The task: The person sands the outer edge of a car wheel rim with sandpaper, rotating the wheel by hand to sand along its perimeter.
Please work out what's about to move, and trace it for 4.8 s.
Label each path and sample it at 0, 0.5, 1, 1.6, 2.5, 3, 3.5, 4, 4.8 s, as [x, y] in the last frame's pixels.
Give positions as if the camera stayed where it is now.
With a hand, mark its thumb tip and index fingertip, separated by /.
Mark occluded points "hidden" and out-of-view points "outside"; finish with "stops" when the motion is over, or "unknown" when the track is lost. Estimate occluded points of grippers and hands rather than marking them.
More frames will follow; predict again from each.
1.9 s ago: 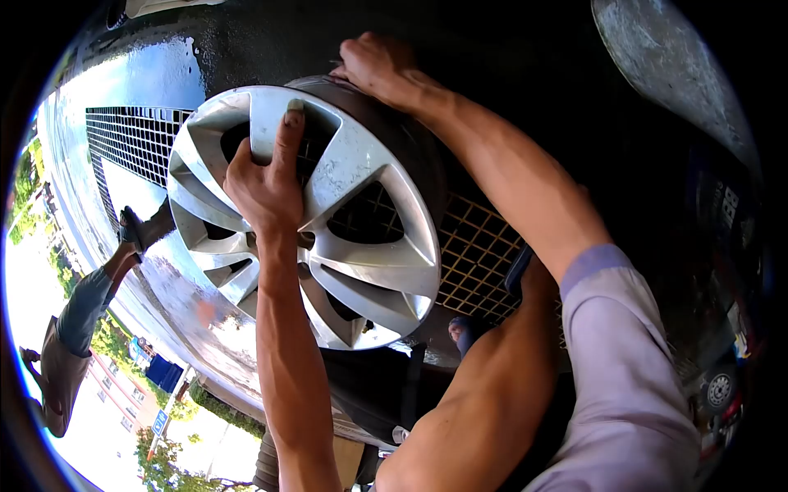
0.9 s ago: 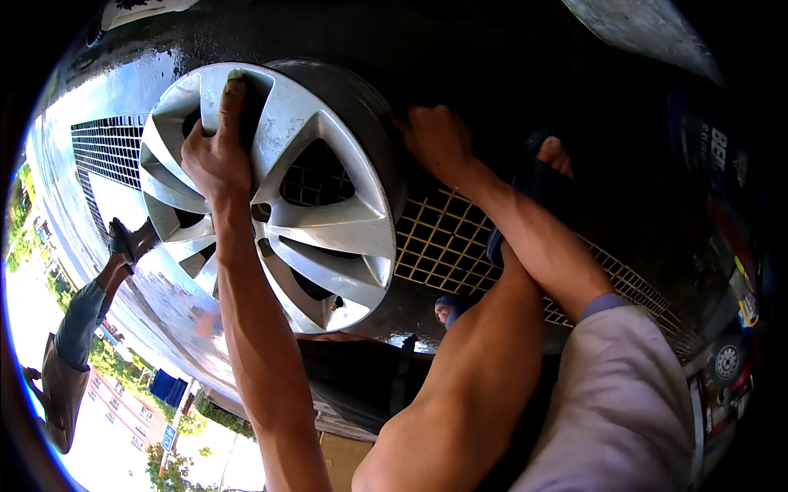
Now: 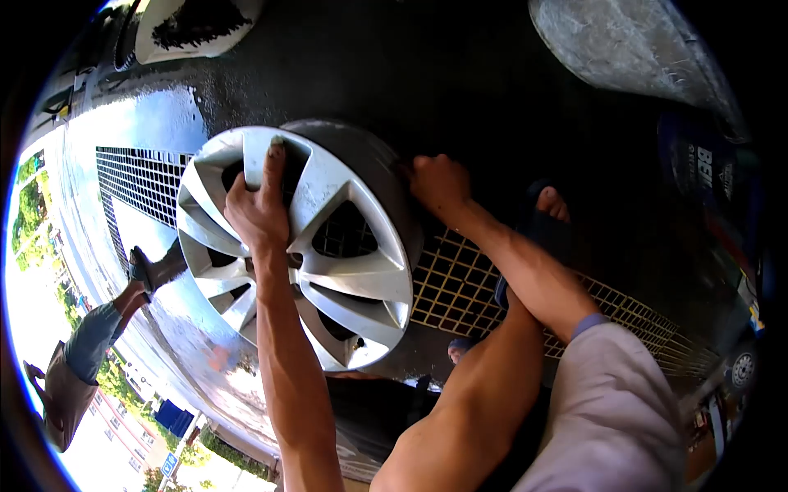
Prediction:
silver alloy wheel rim: [300, 246] [299, 246] [295, 249] [286, 271] [291, 244] [296, 252] [297, 247] [298, 241] [296, 237]
maroon sandpaper pad: [403, 175] [388, 160] [382, 153] hidden [482, 68] [404, 123] [404, 180] [374, 146] [377, 138]
left hand: [276, 147]/[266, 170] [277, 150]/[269, 178] [277, 149]/[267, 178] [265, 159]/[260, 190] [276, 144]/[267, 179] [276, 148]/[265, 182] [275, 147]/[267, 179] [276, 146]/[267, 173] [276, 150]/[271, 178]
right hand: [400, 167]/[419, 177] [387, 149]/[406, 157] [378, 143]/[398, 153] unknown

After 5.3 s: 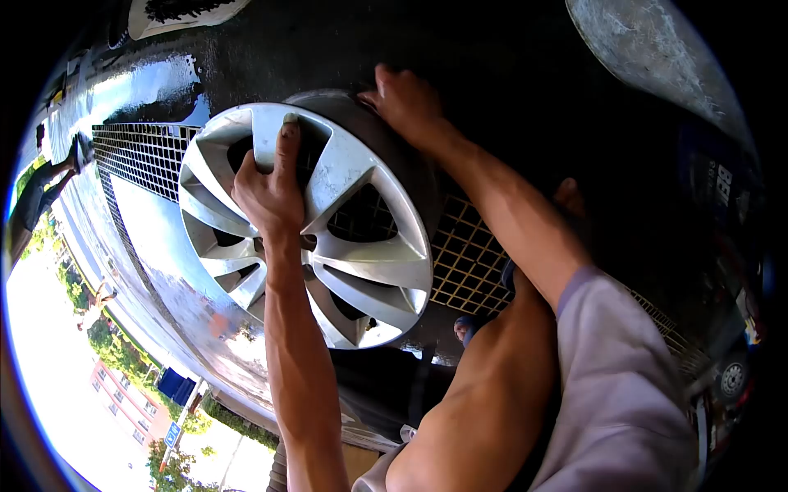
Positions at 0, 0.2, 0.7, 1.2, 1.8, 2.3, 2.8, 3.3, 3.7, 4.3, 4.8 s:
maroon sandpaper pad: [362, 101] [382, 106] [401, 120] [382, 112] [379, 104] [405, 126] [381, 102] [376, 98] [375, 99] [386, 110] [408, 132]
right hand: [366, 96]/[391, 87] [379, 105]/[402, 100] [394, 112]/[420, 114] [378, 104]/[402, 101] [379, 102]/[403, 99] [405, 119]/[423, 119] [376, 96]/[398, 95] [367, 93]/[386, 92] [371, 97]/[391, 93] [382, 104]/[404, 102] [409, 131]/[428, 128]

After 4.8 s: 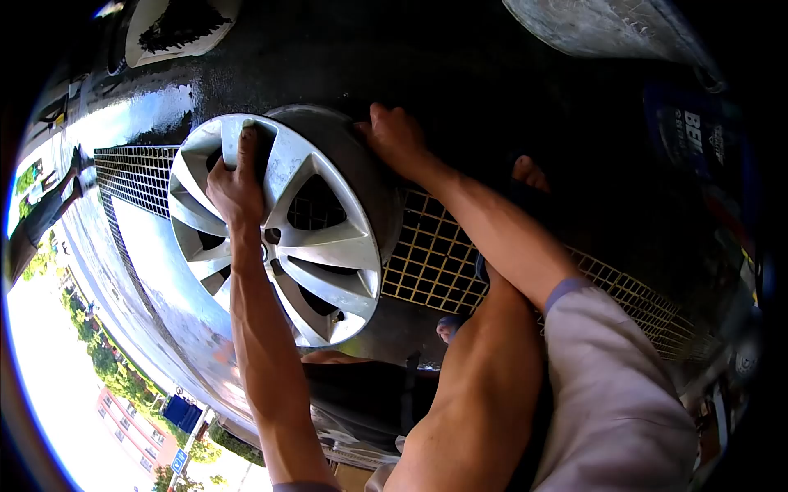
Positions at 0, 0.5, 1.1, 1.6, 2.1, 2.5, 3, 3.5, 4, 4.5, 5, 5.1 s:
silver alloy wheel rim: [283, 224] [276, 214] [255, 202] [254, 199] [254, 197] [251, 198] [251, 200] [252, 196] stops
maroon sandpaper pad: [361, 133] [434, 219] hidden hidden hidden hidden [447, 19] [339, 122] [325, 107] [296, 89] [297, 89] [320, 96]
left hand: [247, 133]/[248, 153] [204, 116]/[224, 138] [173, 126]/[189, 155] [186, 139]/[179, 157] [185, 140]/[180, 156] [185, 141]/[181, 157] [183, 136]/[178, 156] [184, 139]/[183, 153] [185, 141]/[187, 154] stops
right hand: [361, 131]/[380, 128] [419, 181]/[448, 181] [651, 117]/[639, 105] [519, 158]/[527, 171] [518, 135]/[535, 157] [504, 166]/[534, 173] outside [337, 113]/[354, 110] [322, 101]/[338, 99] [294, 82]/[308, 81] [295, 83]/[308, 82] [318, 93]/[333, 95]

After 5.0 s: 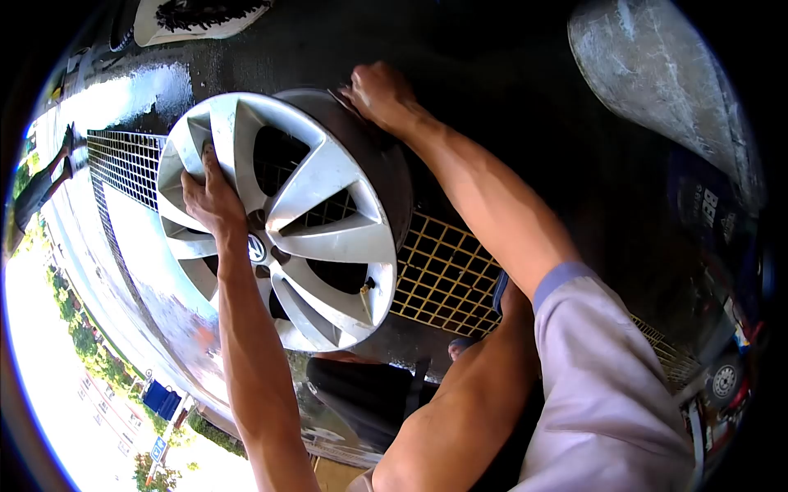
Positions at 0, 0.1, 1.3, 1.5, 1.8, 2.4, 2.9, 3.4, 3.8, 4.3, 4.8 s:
silver alloy wheel rim: [283, 219] [283, 218] [288, 222] [286, 221] [288, 223] [288, 223] [287, 222] [289, 222] [288, 223] [292, 225] [303, 231]
maroon sandpaper pad: [342, 100] [371, 114] [344, 100] [405, 181] [380, 116] [394, 152] [393, 145] [384, 131] [391, 149] stops
left hand: [205, 151]/[205, 160] [205, 149]/[208, 160] [208, 149]/[207, 158] [208, 148]/[201, 160] [209, 146]/[206, 162] [209, 146]/[204, 163] [207, 148]/[203, 164] [208, 145]/[206, 161] [208, 146]/[205, 163] [210, 149]/[201, 166] [220, 160]/[191, 155]
right hand: [342, 93]/[356, 93] [370, 111]/[384, 114] [339, 102]/[358, 103] [396, 171]/[417, 174] [376, 120]/[395, 122] [386, 148]/[409, 145] [389, 141]/[406, 138] [396, 129]/[402, 125] [399, 147]/[407, 140] [396, 139]/[404, 133] [401, 137]/[407, 135]

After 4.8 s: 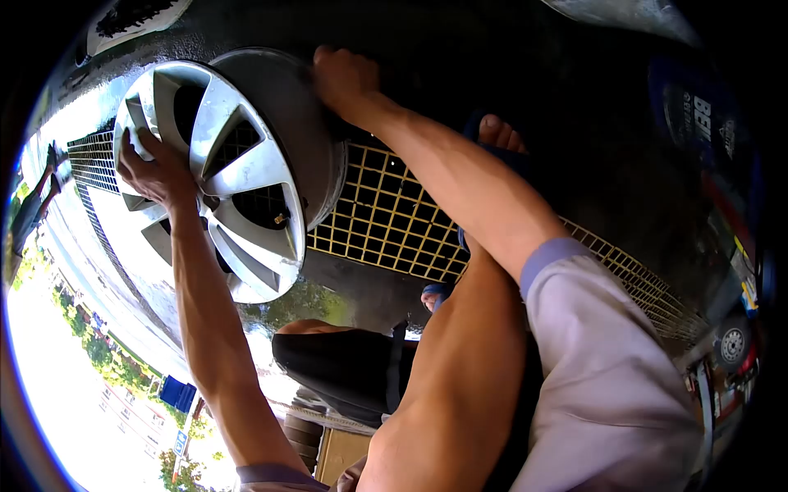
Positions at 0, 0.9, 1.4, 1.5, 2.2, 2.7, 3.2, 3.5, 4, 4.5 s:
silver alloy wheel rim: [229, 176] [228, 176] [220, 173] [216, 177] [197, 198] [201, 193] [210, 195] [216, 191] [210, 183] [211, 181]
maroon sandpaper pad: [309, 79] [361, 109] [431, 128] [457, 120] hidden hidden [346, 9] [317, 95] [296, 73] [285, 67]
left hand: [144, 125]/[126, 128] [289, 196]/[237, 155] [266, 118]/[216, 136] [255, 109]/[211, 131] [244, 118]/[210, 142] [273, 152]/[225, 151] [275, 147]/[228, 153] [275, 149]/[228, 153] [277, 150]/[228, 146] [281, 149]/[230, 152]
right hand: [319, 70]/[327, 67] [354, 64]/[376, 77] [422, 75]/[446, 94] [455, 55]/[473, 73] unknown

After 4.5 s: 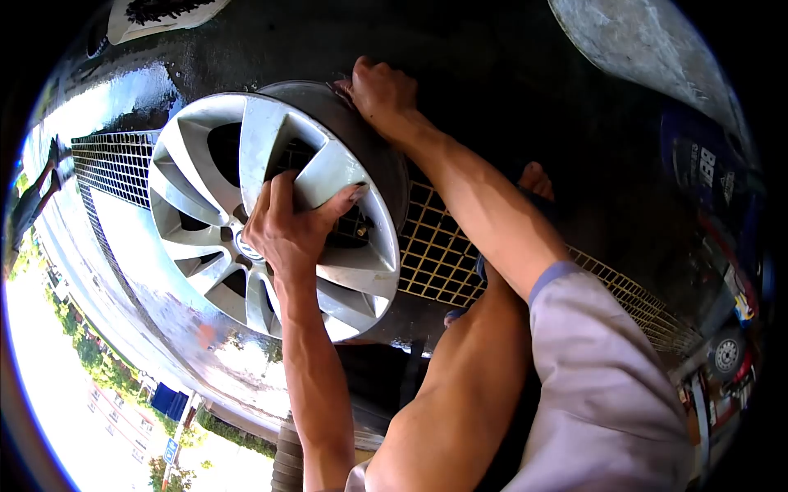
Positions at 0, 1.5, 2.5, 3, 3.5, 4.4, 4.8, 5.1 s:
silver alloy wheel rim: [278, 213] [274, 210] [274, 202] [263, 200] [261, 200] [259, 194] [260, 189] [265, 190]
maroon sandpaper pad: [341, 92] [342, 100] [300, 85] [324, 91] [305, 87] [279, 89] [299, 82] [280, 84]
right hand: [336, 89]/[366, 81] [337, 91]/[361, 88] [297, 79]/[317, 76] [317, 88]/[331, 74] [302, 85]/[318, 72] [275, 86]/[281, 72] [288, 81]/[305, 67] [274, 77]/[289, 65]

